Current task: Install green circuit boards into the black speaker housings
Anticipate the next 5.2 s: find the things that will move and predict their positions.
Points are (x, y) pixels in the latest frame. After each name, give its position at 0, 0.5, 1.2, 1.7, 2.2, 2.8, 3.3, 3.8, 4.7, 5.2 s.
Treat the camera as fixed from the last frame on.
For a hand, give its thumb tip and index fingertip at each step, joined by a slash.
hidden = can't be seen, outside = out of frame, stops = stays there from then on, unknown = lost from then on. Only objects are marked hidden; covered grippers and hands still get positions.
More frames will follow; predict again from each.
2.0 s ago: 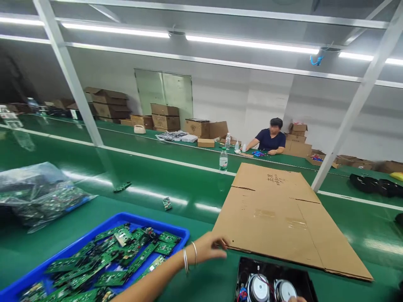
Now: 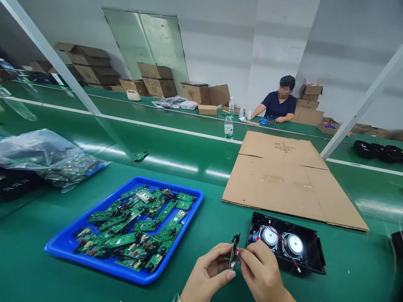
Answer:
green circuit board: (234, 252) (236, 249) (238, 252) (239, 251) (255, 245) (271, 239) (270, 239) (270, 240) hidden hidden
right hand: (246, 255)/(237, 258) (249, 252)/(241, 257) (249, 255)/(242, 262) (247, 257)/(246, 252) (293, 274)/(281, 258) (280, 228)/(276, 230) (279, 232)/(272, 225) (275, 243)/(273, 248) (276, 260)/(275, 268) (276, 260)/(271, 259)

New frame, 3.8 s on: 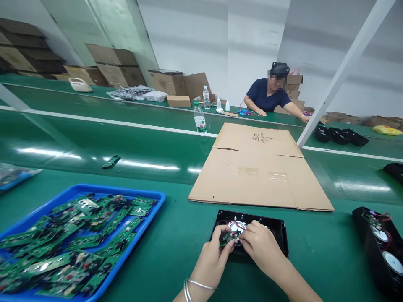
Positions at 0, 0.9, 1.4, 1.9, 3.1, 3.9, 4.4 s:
green circuit board: (229, 238) hidden hidden (235, 254) (233, 229) (236, 232) (234, 236)
right hand: (243, 237)/(241, 243) (243, 255)/(242, 263) (239, 257)/(238, 255) (244, 244)/(236, 234) (248, 235)/(245, 241) (244, 234)/(242, 240) (242, 232)/(242, 232)

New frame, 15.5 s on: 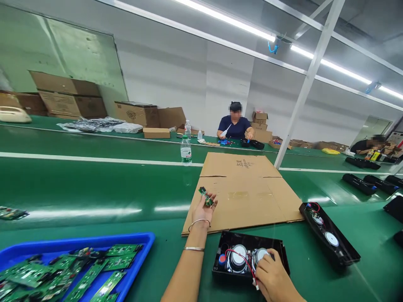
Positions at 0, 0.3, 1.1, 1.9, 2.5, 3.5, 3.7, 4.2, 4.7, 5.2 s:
green circuit board: (207, 197) (214, 227) (221, 247) (222, 252) (223, 248) (222, 256) (226, 255) (236, 254) (233, 251) (233, 256)
left hand: (204, 193)/(208, 192) (217, 224)/(217, 218) (224, 250)/(229, 239) (229, 261)/(228, 260) (229, 255)/(233, 247) (224, 266)/(229, 258) unknown
right hand: (253, 278)/(254, 278) (249, 262)/(242, 259) (231, 245)/(227, 251) (233, 249)/(227, 258) (234, 247)/(228, 254) (231, 262)/(224, 274) unknown

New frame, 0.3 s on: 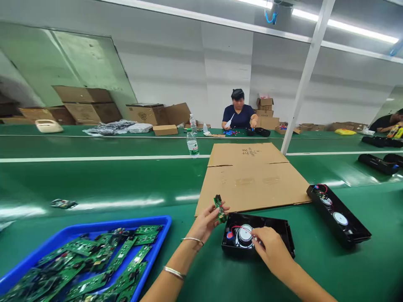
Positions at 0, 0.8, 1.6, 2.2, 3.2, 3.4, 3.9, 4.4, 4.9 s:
green circuit board: (220, 209) (226, 225) (228, 229) (228, 226) (228, 233) (232, 233) (241, 232) (239, 229) (239, 233)
left hand: (223, 206)/(224, 201) (228, 228)/(234, 219) (233, 237)/(234, 236) (233, 232)/(238, 226) (230, 241)/(235, 235) unknown
right hand: (255, 239)/(249, 236) (236, 224)/(233, 229) (238, 228)/(233, 234) (239, 225)/(234, 231) (235, 238)/(230, 248) unknown

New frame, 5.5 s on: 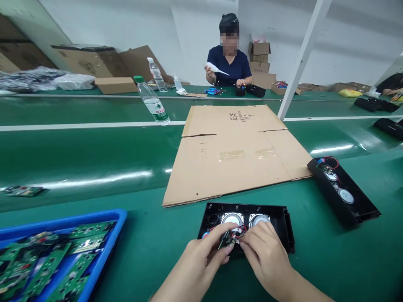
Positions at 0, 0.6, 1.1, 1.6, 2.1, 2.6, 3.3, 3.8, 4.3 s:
green circuit board: (227, 239) (233, 251) (231, 249) (219, 235) (230, 234) (235, 243) (234, 237) (253, 230) hidden
black speaker housing: (247, 228) (247, 228) (247, 228) (247, 228) (247, 228) (247, 228) (247, 228) (269, 223) hidden
left hand: (231, 246)/(239, 227) (226, 255)/(251, 245) (225, 252)/(250, 245) (222, 242)/(226, 229) (236, 241)/(236, 224) (228, 245)/(249, 234) (233, 241)/(244, 229) (228, 244)/(229, 212) (242, 176)/(242, 173)
right hand: (244, 239)/(237, 246) (244, 239)/(240, 237) (245, 242)/(238, 246) (252, 229)/(244, 231) (246, 239)/(239, 247) (246, 241)/(241, 241) (247, 241)/(244, 220) (290, 245)/(286, 205) unknown

